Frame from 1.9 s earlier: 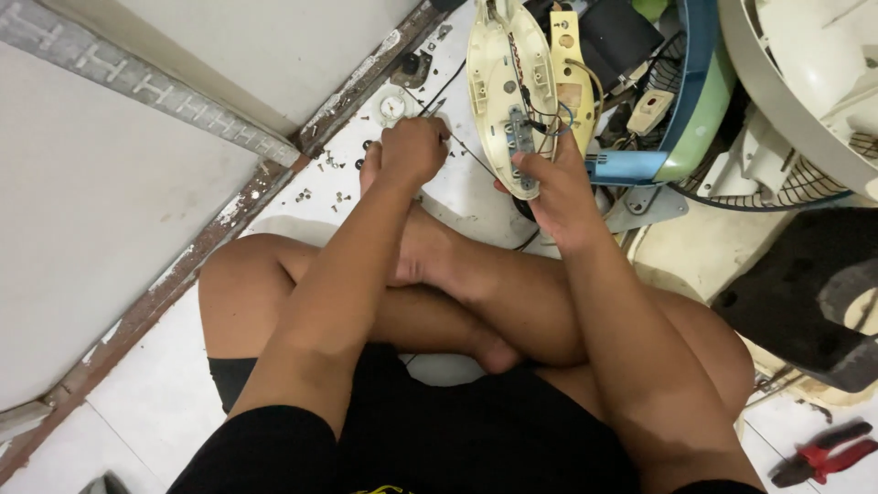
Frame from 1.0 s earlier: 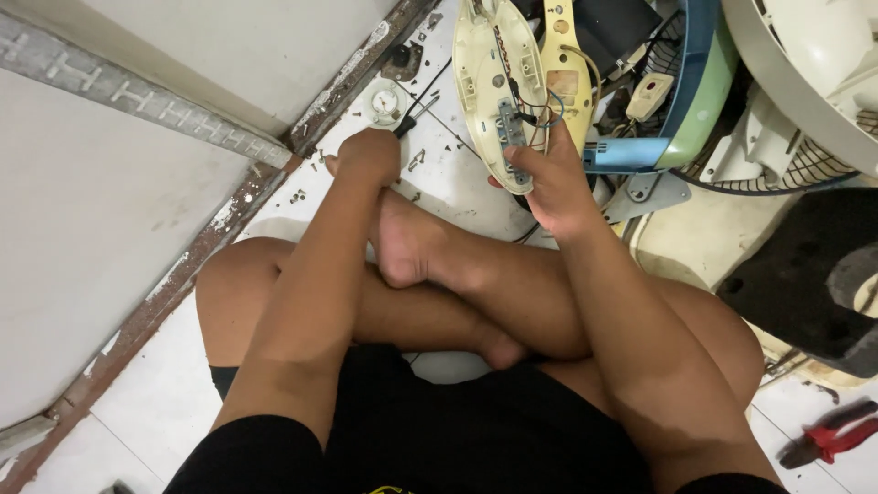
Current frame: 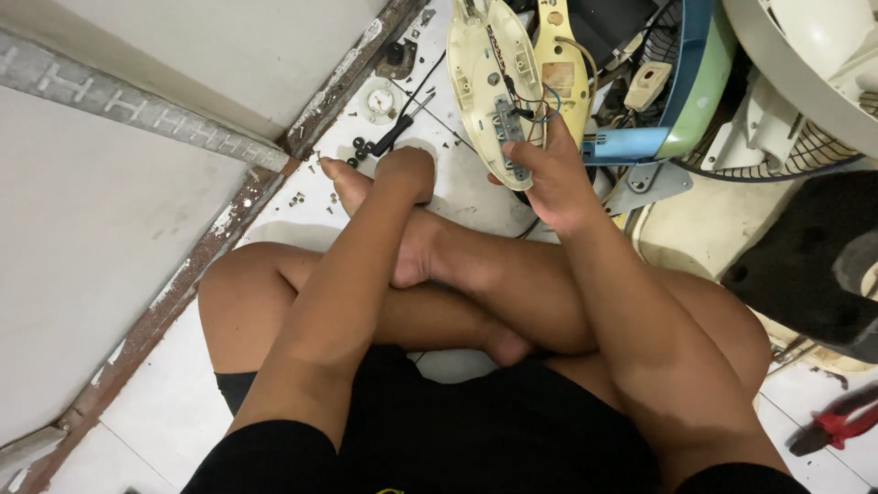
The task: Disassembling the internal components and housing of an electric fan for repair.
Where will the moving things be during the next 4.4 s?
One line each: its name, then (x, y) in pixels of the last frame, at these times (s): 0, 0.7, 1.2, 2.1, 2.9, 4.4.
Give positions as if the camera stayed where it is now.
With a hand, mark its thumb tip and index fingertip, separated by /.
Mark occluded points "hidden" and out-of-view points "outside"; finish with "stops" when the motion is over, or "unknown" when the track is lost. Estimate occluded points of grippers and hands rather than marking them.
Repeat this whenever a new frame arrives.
left hand: (421, 190)/(414, 181) (425, 187)/(421, 185) (431, 141)/(435, 118) (492, 106)/(498, 98) (489, 109)/(487, 107) (514, 191)/(516, 176)
right hand: (509, 148)/(520, 109) (508, 153)/(519, 108) (507, 153)/(522, 106) (512, 174)/(530, 99) (511, 173)/(527, 99) (511, 158)/(530, 107)

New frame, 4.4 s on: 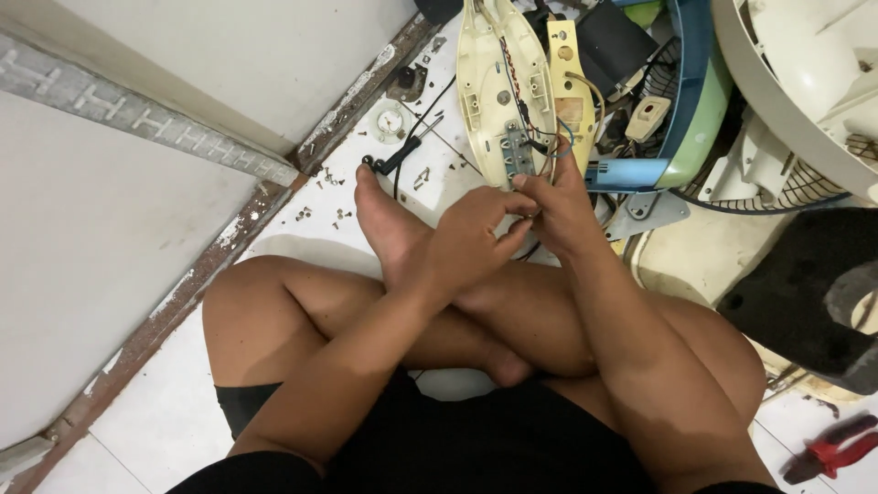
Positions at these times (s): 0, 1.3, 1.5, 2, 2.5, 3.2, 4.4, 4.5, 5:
left hand: (526, 220)/(528, 205) (528, 206)/(532, 201) (531, 209)/(530, 204) (530, 207)/(528, 201) (527, 200)/(521, 198) (529, 204)/(524, 202) (530, 213)/(528, 204) (529, 214)/(528, 198) (505, 126)/(473, 92)

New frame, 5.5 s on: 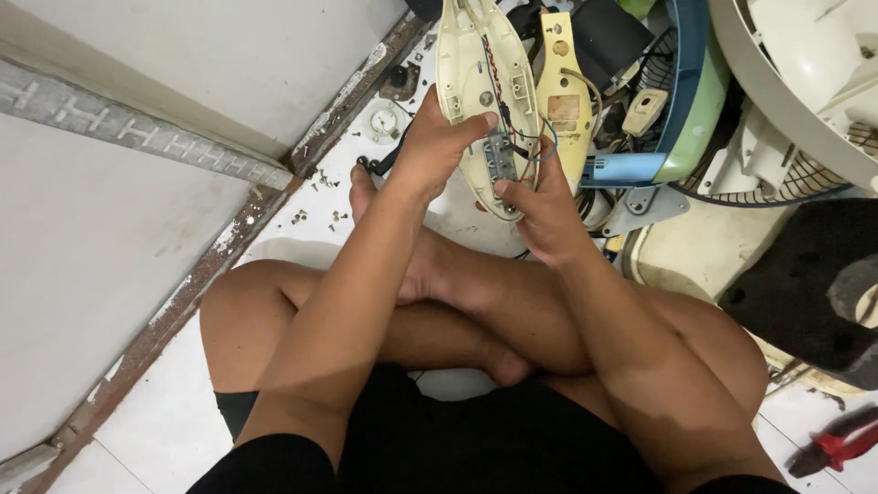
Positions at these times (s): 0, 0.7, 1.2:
left hand: (485, 124)/(476, 86) (471, 114)/(469, 88) (419, 121)/(416, 107)

